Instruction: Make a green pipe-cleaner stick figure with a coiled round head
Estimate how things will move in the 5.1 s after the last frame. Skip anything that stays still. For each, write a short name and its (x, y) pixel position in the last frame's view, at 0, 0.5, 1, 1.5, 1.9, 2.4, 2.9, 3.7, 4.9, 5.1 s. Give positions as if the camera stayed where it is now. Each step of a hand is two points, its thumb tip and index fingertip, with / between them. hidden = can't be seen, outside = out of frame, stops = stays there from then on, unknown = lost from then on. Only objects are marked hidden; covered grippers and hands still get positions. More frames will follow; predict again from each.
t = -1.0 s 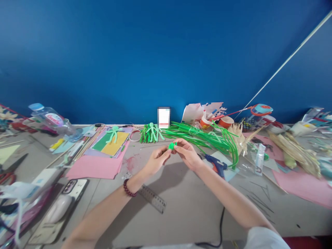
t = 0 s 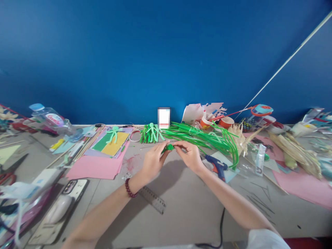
left hand: (169, 151)/(170, 143) (172, 150)/(172, 145) (171, 150)/(173, 143) (168, 151)/(171, 147) (165, 154)/(172, 149) (167, 154)/(172, 150) (166, 157)/(174, 153) (166, 156)/(173, 153) (168, 157)/(173, 155) (169, 155)/(173, 152)

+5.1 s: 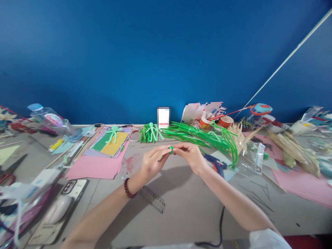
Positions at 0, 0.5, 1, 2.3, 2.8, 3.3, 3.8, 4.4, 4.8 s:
left hand: (168, 154)/(172, 151) (171, 152)/(171, 147) (170, 148)/(170, 146) (171, 150)/(172, 152) (171, 150)/(172, 152) (169, 151)/(171, 153) (169, 148)/(166, 156) (171, 150)/(164, 158) (169, 150)/(166, 159)

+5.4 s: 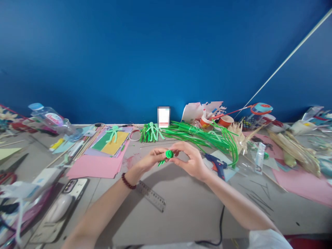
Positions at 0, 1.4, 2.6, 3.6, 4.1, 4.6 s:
green pipe-cleaner figure with coiled head: (168, 156) (169, 155) (168, 147) (170, 148) stops
left hand: (168, 155)/(165, 162) (173, 149)/(173, 159) (172, 149)/(172, 154) (170, 148)/(170, 157) (173, 150)/(171, 157) (170, 150)/(170, 160)
right hand: (171, 160)/(169, 150) (177, 144)/(173, 141) (174, 146)/(173, 143) (175, 148)/(174, 147) (174, 152)/(169, 144) (173, 151)/(170, 147)

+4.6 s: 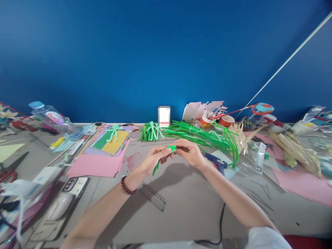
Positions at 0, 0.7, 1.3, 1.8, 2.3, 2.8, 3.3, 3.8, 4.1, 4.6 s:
left hand: (171, 150)/(171, 160) (172, 149)/(172, 146) (171, 148)/(170, 145) (170, 149)/(171, 146) (172, 149)/(171, 143) (172, 150)/(169, 145) (172, 150)/(171, 145) (170, 152)/(170, 147) (170, 153)/(171, 148) (172, 150)/(171, 145)

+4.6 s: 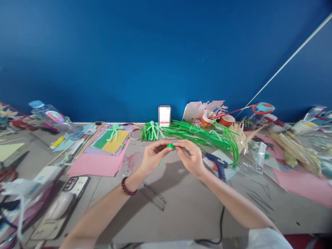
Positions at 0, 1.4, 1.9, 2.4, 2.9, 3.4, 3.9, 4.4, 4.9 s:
green pipe-cleaner figure with coiled head: (170, 147) (169, 150) (170, 147) (170, 149) (172, 153) (171, 152) (171, 153) (170, 153) (170, 149)
left hand: (172, 149)/(171, 144) (172, 149)/(172, 145) (172, 148)/(171, 145) (172, 151)/(174, 147) (175, 156)/(178, 152) (172, 151)/(172, 147) (172, 151)/(172, 148) (172, 149)/(171, 144) (172, 150)/(170, 147)
right hand: (177, 148)/(173, 147) (177, 149)/(173, 148) (175, 149)/(174, 147) (175, 149)/(177, 151) (179, 154)/(179, 155) (176, 154)/(179, 149) (180, 151)/(175, 150) stops

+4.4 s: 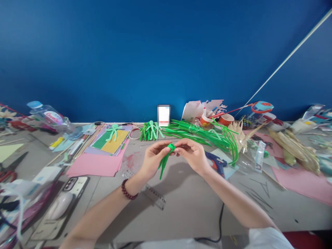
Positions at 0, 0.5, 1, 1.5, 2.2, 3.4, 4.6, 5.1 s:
green pipe-cleaner figure with coiled head: (169, 152) (169, 148) (171, 148) (168, 152) (169, 148) stops

